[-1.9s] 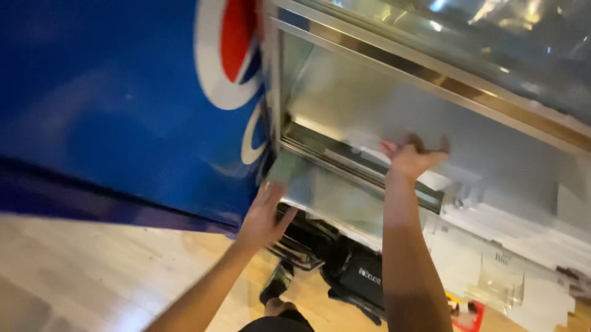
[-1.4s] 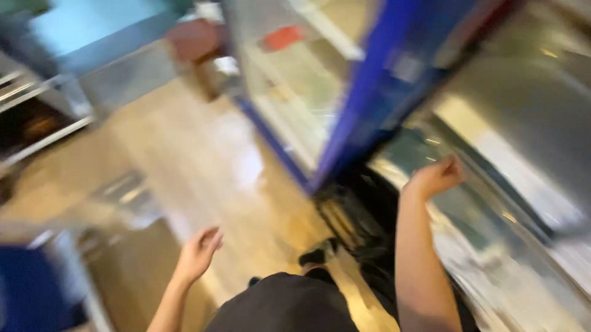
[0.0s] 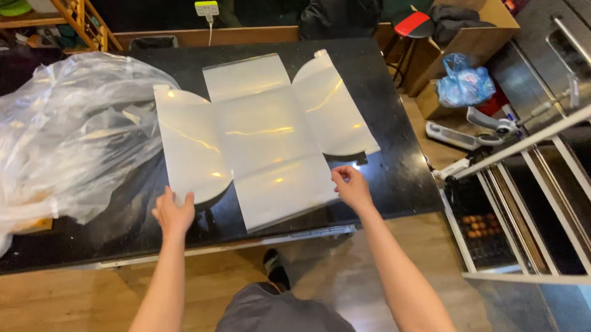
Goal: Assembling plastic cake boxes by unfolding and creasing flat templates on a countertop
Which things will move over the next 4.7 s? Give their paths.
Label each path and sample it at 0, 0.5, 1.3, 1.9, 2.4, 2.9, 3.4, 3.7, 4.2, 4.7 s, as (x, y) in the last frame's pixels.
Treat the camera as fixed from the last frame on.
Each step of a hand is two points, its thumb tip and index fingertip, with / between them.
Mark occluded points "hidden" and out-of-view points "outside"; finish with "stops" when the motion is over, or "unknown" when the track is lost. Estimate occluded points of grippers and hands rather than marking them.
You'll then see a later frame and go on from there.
translucent plastic cake box template: (266, 132) (266, 130) (269, 126) (271, 140) (264, 137) (263, 142) (266, 144) (267, 149) (265, 153) (275, 156)
left hand: (191, 197)/(168, 190) (192, 182)/(169, 185) (214, 167)/(195, 154) (221, 198)/(207, 178) (276, 118)/(264, 107) (294, 101)/(288, 95) (295, 107)/(287, 94) (303, 118)/(293, 102) (303, 122)/(293, 110) (204, 186)/(175, 189)
right hand: (332, 174)/(333, 173) (351, 137)/(368, 129) (358, 123)/(362, 110) (287, 107)/(300, 88) (274, 122)/(283, 99) (279, 121)/(278, 105) (305, 174)/(315, 145) (305, 182)/(315, 149) (307, 172)/(314, 152) (303, 137)/(314, 126)

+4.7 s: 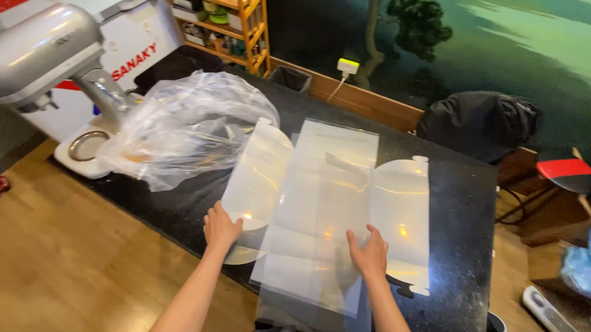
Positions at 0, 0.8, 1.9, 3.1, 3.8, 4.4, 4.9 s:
translucent plastic cake box template: (316, 231) (319, 214) (316, 185) (284, 215) outside outside outside
left hand: (241, 219)/(219, 207) (306, 212)/(288, 176) (312, 237)/(292, 205) (277, 185)/(267, 198) outside outside unknown
right hand: (350, 233)/(370, 227) (329, 254)/(354, 225) (267, 180)/(283, 166) (339, 211)/(347, 210) (126, 320)/(124, 281) outside outside

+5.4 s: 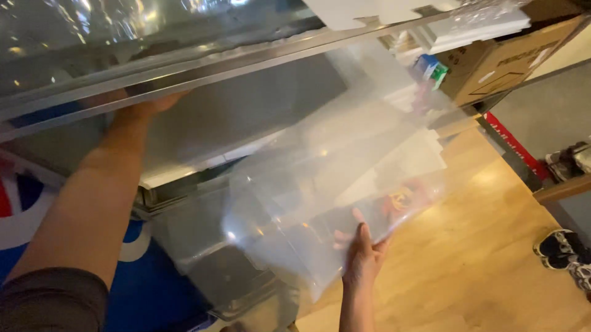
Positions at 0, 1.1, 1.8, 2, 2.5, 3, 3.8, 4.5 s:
translucent plastic cake box template: (323, 175) (258, 136) (219, 129) (206, 129) (7, 305) hidden hidden hidden
left hand: (200, 89)/(167, 86) (193, 141)/(189, 139) (202, 155)/(179, 137) (215, 219)/(188, 200) outside outside outside unknown
right hand: (361, 224)/(387, 210) (330, 107)/(345, 104) (217, 112)/(256, 111) (212, 121)/(231, 128) outside outside unknown

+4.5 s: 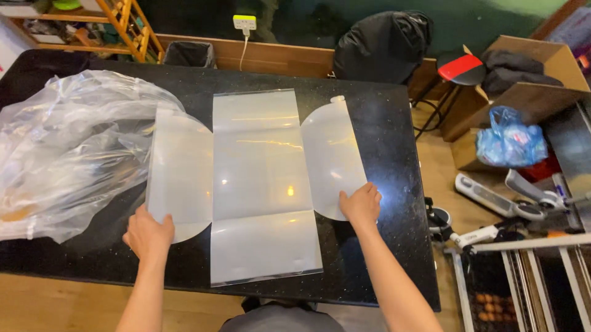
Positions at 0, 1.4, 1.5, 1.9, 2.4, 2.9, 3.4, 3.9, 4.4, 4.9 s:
translucent plastic cake box template: (261, 175) (250, 184) (250, 183) (254, 165) (259, 183) (256, 204) (247, 208) (255, 194) (241, 164) (240, 168)
left hand: (168, 218)/(144, 208) (272, 170)/(262, 156) (288, 156)/(283, 146) (295, 152)/(286, 140) (285, 163)/(284, 152) (153, 226)/(136, 220) (164, 216)/(146, 209) (252, 196)/(213, 163) (239, 180)/(226, 159) (275, 258)/(223, 219)
right hand: (343, 194)/(369, 186) (273, 184)/(283, 153) (272, 187)/(282, 152) (270, 202)/(286, 164) (285, 256)/(310, 210) (277, 243)/(308, 211) (264, 225)/(287, 183) (280, 201)/(286, 181) (197, 171)/(205, 153) (196, 185)/(204, 150)

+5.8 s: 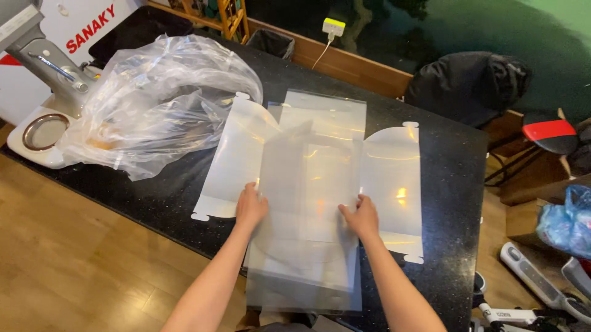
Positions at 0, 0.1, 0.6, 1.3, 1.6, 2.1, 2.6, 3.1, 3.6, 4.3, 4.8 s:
translucent plastic cake box template: (307, 207) (309, 201) (283, 211) outside outside outside hidden hidden hidden hidden hidden
left hand: (266, 200)/(255, 186) (270, 197)/(256, 188) (226, 207)/(224, 225) outside outside unknown
right hand: (341, 204)/(360, 196) (339, 202)/(359, 201) (316, 227)/(325, 228) outside outside outside outside unknown

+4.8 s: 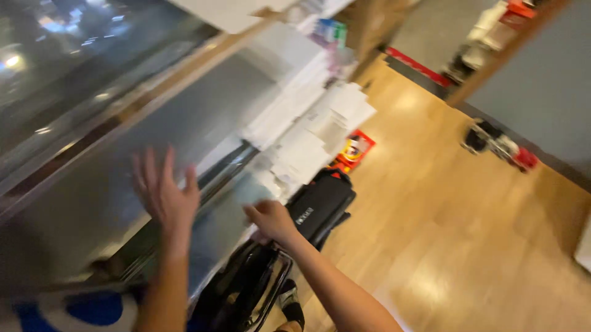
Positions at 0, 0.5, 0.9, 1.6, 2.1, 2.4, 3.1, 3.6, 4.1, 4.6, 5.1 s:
right hand: (244, 208)/(249, 224) outside outside outside unknown

